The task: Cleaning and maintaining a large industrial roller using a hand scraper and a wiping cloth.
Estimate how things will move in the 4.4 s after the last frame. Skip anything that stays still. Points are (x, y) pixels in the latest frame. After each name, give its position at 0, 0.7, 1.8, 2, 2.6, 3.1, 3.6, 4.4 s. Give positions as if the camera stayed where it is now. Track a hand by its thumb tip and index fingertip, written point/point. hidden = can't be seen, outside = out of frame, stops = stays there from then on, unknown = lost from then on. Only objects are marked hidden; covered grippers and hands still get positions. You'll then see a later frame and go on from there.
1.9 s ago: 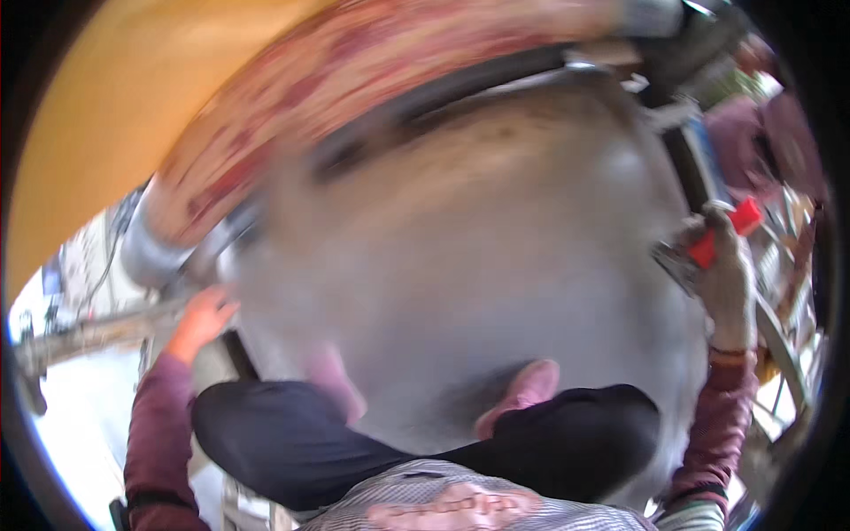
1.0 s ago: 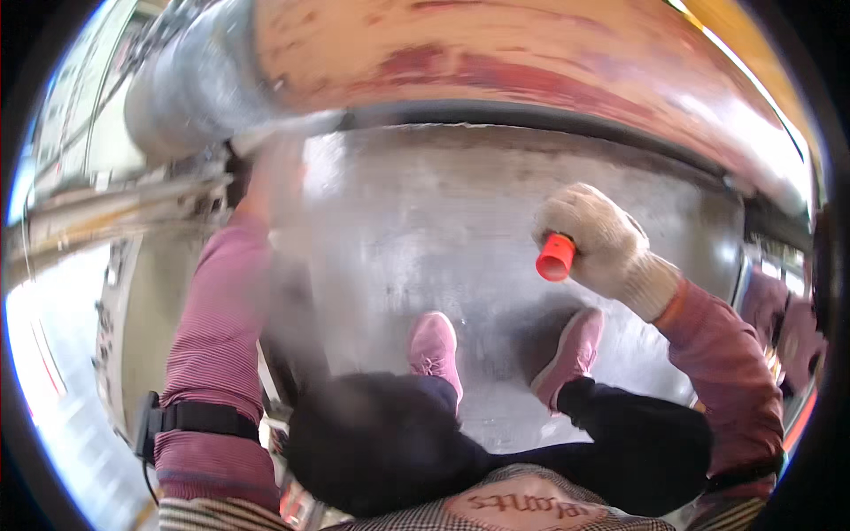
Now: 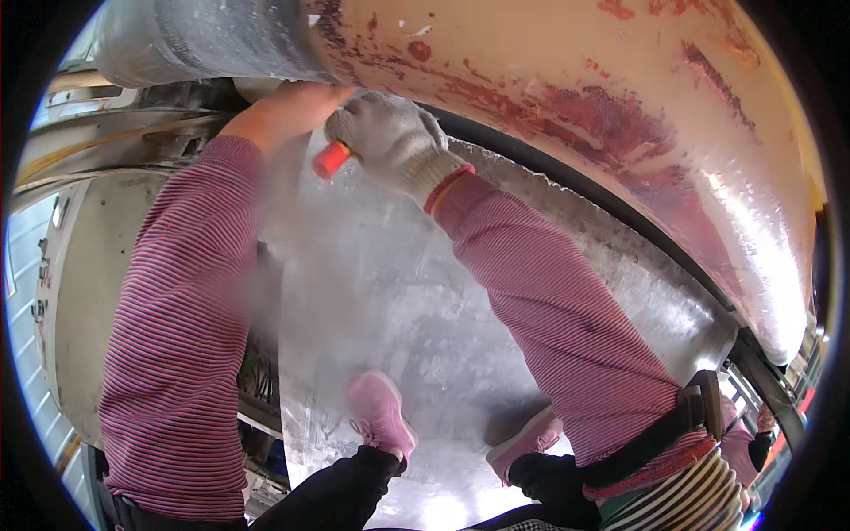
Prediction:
red-handled scraper: (340, 153) (381, 136) (386, 179) (385, 173) (372, 140) (466, 167) (586, 236) (555, 204)
left hand: (350, 91)/(341, 84) (366, 81)/(355, 69) (407, 78)/(394, 65) (407, 74)/(396, 61) (398, 87)/(387, 70) (399, 83)/(386, 68) (387, 87)/(375, 74) (537, 161)/(526, 134)
right hand: (357, 138)/(339, 130) (377, 131)/(371, 119) (396, 162)/(386, 154) (391, 154)/(379, 146) (378, 134)/(365, 120) (451, 169)/(442, 146) (575, 222)/(581, 209) (579, 187)/(581, 162)

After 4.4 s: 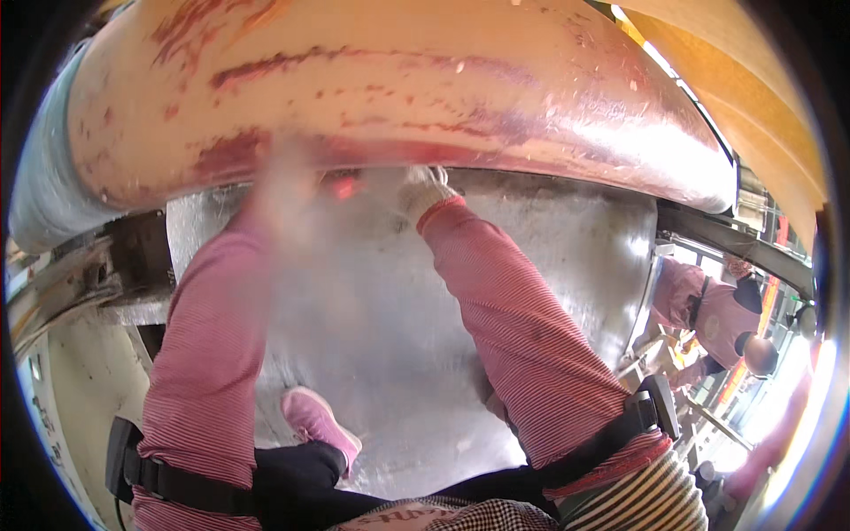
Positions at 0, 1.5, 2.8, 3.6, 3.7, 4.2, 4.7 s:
red-handled scraper: (348, 186) (474, 193) (447, 198) (539, 190) (545, 191) (607, 191) (585, 272)
left hand: (322, 158)/(309, 139) (293, 175)/(310, 133) (270, 187)/(270, 161) (258, 182)/(264, 147) (263, 182)/(266, 149) (283, 150)/(276, 135) (315, 222)/(301, 186)
right hand: (362, 159)/(356, 137) (461, 185)/(466, 177) (450, 184)/(437, 173) (529, 184)/(524, 173) (538, 183)/(538, 173) (616, 184)/(614, 176) (588, 269)/(589, 264)

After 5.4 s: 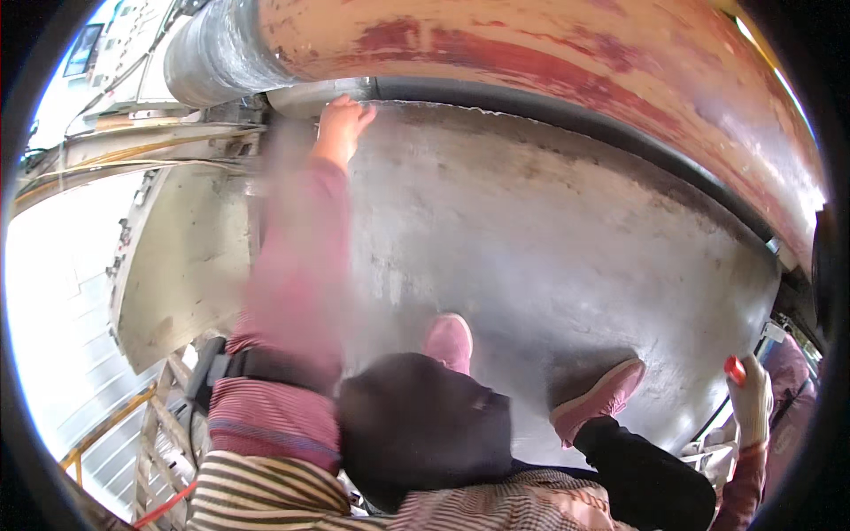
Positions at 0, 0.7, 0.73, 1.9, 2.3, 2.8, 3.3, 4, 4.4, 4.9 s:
red-handled scraper: (737, 370) (752, 412) (751, 412) (695, 347) (720, 362) (762, 315) (746, 271) (697, 202) (706, 209) (746, 241)
left hand: (357, 98)/(357, 94) (419, 94)/(412, 83) (418, 99)/(413, 88) (602, 180)/(604, 139) (679, 213)/(677, 168) (706, 198)/(704, 165) (701, 216)/(703, 186) (696, 217)/(694, 197) (693, 215)/(693, 192) (698, 218)/(695, 186)
right hand: (735, 372)/(745, 370) (741, 419)/(754, 403) (739, 417)/(752, 403) (684, 351)/(693, 338) (714, 363)/(719, 351) (750, 311)/(757, 295) (741, 254)/(747, 249) (709, 200)/(703, 182) (715, 201)/(711, 186) (744, 230)/(746, 217)

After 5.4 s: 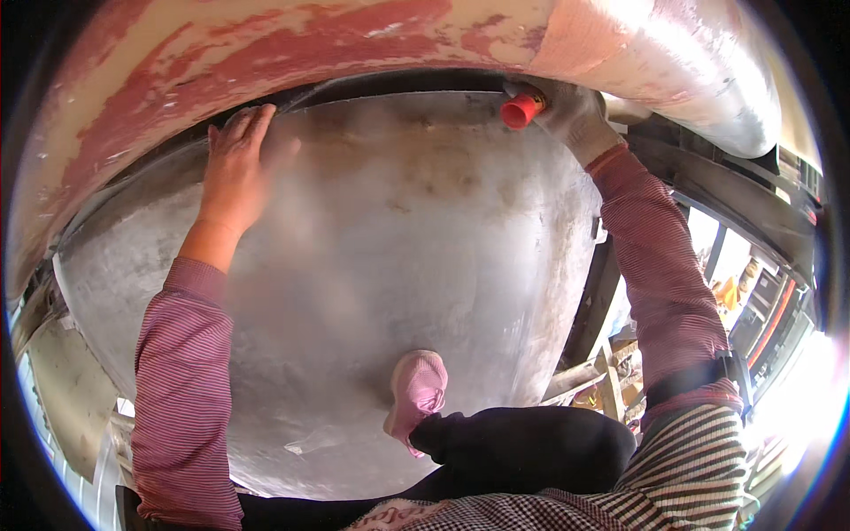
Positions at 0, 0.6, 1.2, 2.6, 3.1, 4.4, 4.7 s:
red-handled scraper: (527, 106) (536, 160) (536, 155) (622, 139) (544, 179) (435, 390) outside
left hand: (292, 143)/(267, 102) (354, 105)/(333, 68) (369, 104)/(340, 80) (384, 128)/(364, 96) (328, 130)/(315, 95) (71, 298)/(153, 299) (85, 443)/(81, 329)
right hand: (536, 88)/(521, 67) (535, 143)/(537, 129) (541, 146)/(542, 130) (629, 141)/(629, 125) (522, 213)/(524, 182) (429, 355)/(419, 353) (580, 498)/(599, 490)

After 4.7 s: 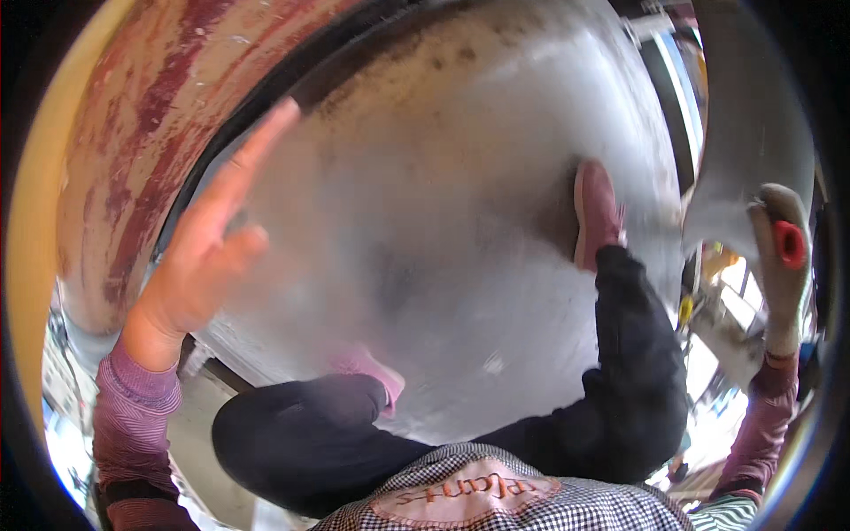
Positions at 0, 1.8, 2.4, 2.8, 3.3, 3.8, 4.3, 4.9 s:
red-handled scraper: (788, 243) (509, 409) (687, 323) (613, 403) (566, 454) (547, 440) (558, 285) (604, 383)
large dark gray sheet: (746, 126) (746, 126) (746, 126) (746, 126) (746, 126) (726, 125) (714, 156) (690, 285)
right hand: (758, 213)/(764, 194) (504, 418)/(504, 412) (677, 317)/(684, 300) (602, 393)/(605, 379) (555, 447)/(562, 438) (534, 433)/(538, 427) (570, 293)/(570, 291) (615, 373)/(603, 361)

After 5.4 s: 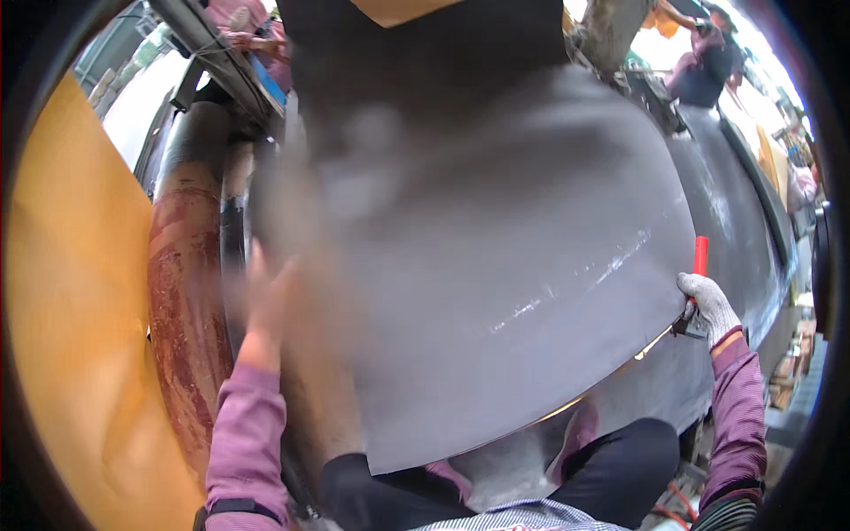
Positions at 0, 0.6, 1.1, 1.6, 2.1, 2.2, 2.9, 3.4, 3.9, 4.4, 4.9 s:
red-handled scraper: (699, 272) (782, 254) (659, 358) (632, 344) (495, 286) (494, 313) (441, 324) (461, 321) (362, 262) (366, 265) (368, 318)
large dark gray sheet: (478, 226) (629, 227) (556, 238) (565, 252) (490, 310) (475, 331) (458, 320) (454, 308) (429, 339) (439, 349) (423, 365)
left hand: (298, 279)/(274, 252) (631, 370)/(623, 369) (449, 401)/(441, 406) (324, 386)/(336, 380) (372, 486)/(372, 481) (385, 504)/(383, 500) (370, 523)/(352, 526) (393, 384)/(365, 360) (360, 359)/(326, 354) (371, 358)/(334, 353) (347, 375)/(315, 386)
right hand: (680, 273)/(683, 279) (780, 268)/(788, 252) (661, 366)/(661, 340) (641, 345)/(638, 339) (510, 304)/(496, 272) (503, 320)/(485, 282) (455, 335)/(441, 288) (476, 329)/(459, 282) (354, 256)/(337, 264) (355, 264)/(344, 268) (361, 317)/(351, 325)

